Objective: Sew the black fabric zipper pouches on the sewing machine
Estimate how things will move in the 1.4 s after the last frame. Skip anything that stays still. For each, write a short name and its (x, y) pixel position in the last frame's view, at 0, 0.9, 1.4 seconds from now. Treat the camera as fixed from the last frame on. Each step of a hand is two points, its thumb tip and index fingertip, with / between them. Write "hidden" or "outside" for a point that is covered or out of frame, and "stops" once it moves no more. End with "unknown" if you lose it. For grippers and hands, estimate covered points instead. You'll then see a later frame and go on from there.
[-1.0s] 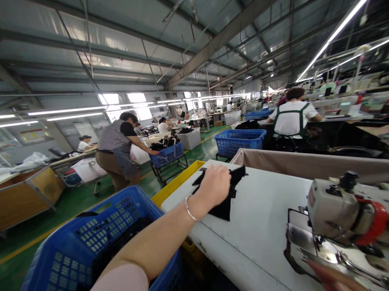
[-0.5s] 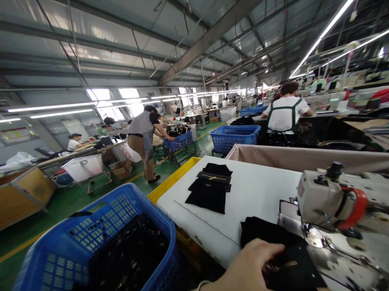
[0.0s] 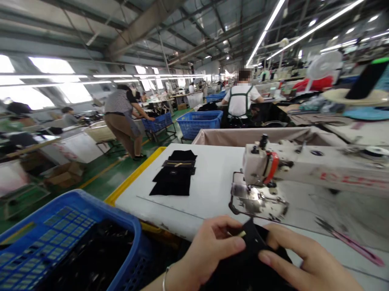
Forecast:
black zipper pouch: (250, 263) (264, 267) (262, 269)
left hand: (248, 244)/(249, 234) (240, 230)/(234, 218) (238, 229)/(233, 220)
right hand: (263, 253)/(272, 262) (279, 242)/(283, 248) (278, 245)/(288, 252)

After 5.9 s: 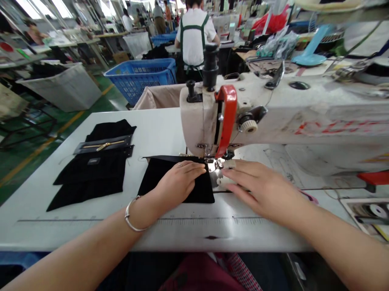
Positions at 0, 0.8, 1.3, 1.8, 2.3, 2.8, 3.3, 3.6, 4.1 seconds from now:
black zipper pouch: (173, 179) (174, 177) (173, 178) (173, 176) (174, 177) (171, 169) (176, 166) stops
left hand: (195, 178)/(207, 170) (194, 177)/(207, 170) (195, 177)/(207, 171) (196, 177)/(207, 171) (198, 191)/(211, 179) (200, 184)/(211, 177) (201, 189)/(210, 187) (202, 187)/(208, 186) (202, 185)/(209, 183)
right hand: (229, 186)/(224, 174) (232, 154)/(232, 153) (230, 153)/(232, 154) (240, 186)/(225, 175) (219, 200)/(212, 198) (214, 199)/(211, 200) (221, 195)/(214, 197) (222, 193)/(212, 191) (220, 192)/(211, 191)

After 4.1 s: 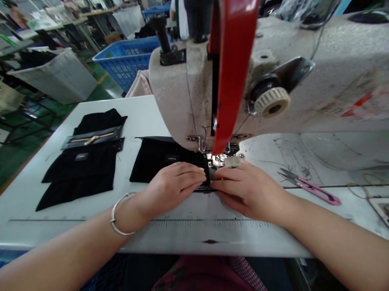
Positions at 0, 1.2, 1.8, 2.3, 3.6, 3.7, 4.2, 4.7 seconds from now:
black zipper pouch: (169, 161) (163, 142) (155, 153) (173, 194) (183, 219) (183, 217) (184, 203) (184, 195)
left hand: (200, 182)/(207, 180) (197, 161)/(204, 161) (192, 163)/(198, 161) unknown
right hand: (220, 191)/(210, 189) (215, 181)/(207, 168) (216, 179)/(207, 169) (216, 183)/(204, 175) (217, 200)/(212, 195) (217, 200)/(212, 197) (222, 222)/(217, 219) (221, 252)/(214, 248)

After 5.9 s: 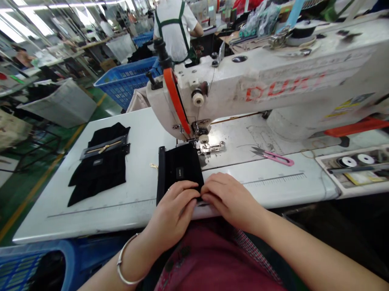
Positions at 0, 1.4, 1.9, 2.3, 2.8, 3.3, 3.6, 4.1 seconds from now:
black zipper pouch: (181, 175) (178, 173) (177, 172) (176, 171) (179, 175) (177, 172) (177, 163) (177, 157)
thin pointed metal tool: hidden hidden hidden hidden hidden (212, 196) (211, 184) hidden
left hand: (192, 200)/(200, 196) (188, 189)/(198, 182) unknown

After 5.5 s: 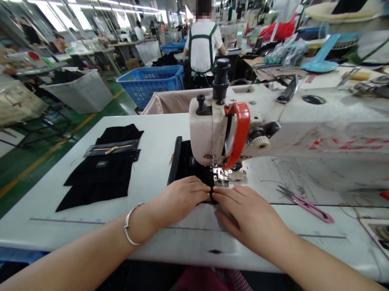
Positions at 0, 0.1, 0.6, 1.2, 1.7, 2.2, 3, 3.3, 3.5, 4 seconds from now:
black zipper pouch: (185, 166) (185, 163) (183, 151) (181, 150) (177, 150) (177, 197) (180, 195) (180, 188) (179, 180) (176, 164)
left hand: (205, 198)/(212, 198) (205, 194)/(212, 194) (205, 175)/(210, 178) (205, 176)/(208, 178) (201, 175)/(205, 173) (201, 196)/(215, 186) (211, 218)/(217, 204) (210, 214)/(218, 200) (209, 204)/(215, 192) (206, 188)/(213, 179)
right hand: (221, 210)/(212, 198) (221, 206)/(213, 194) (219, 193)/(212, 179) (218, 191)/(210, 180) (219, 192)/(211, 183) (220, 197)/(214, 193) (227, 198)/(215, 194) (227, 199)/(213, 191) (228, 197)/(213, 185) (231, 187)/(221, 180)

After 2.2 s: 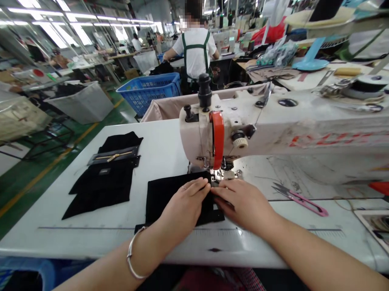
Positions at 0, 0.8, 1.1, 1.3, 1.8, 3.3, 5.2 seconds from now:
black zipper pouch: (176, 200) (179, 198) (179, 191) (178, 184) (174, 168) (172, 164) hidden
left hand: (200, 198)/(213, 187) (210, 218)/(215, 205) (209, 214)/(215, 201) (207, 205)/(213, 193) (204, 190)/(210, 181) (205, 177)/(209, 179) unknown
right hand: (218, 198)/(212, 194) (224, 199)/(213, 195) (225, 199)/(211, 193) (226, 198)/(211, 187) (227, 187)/(218, 182) (219, 183)/(214, 181) (230, 191)/(220, 187)

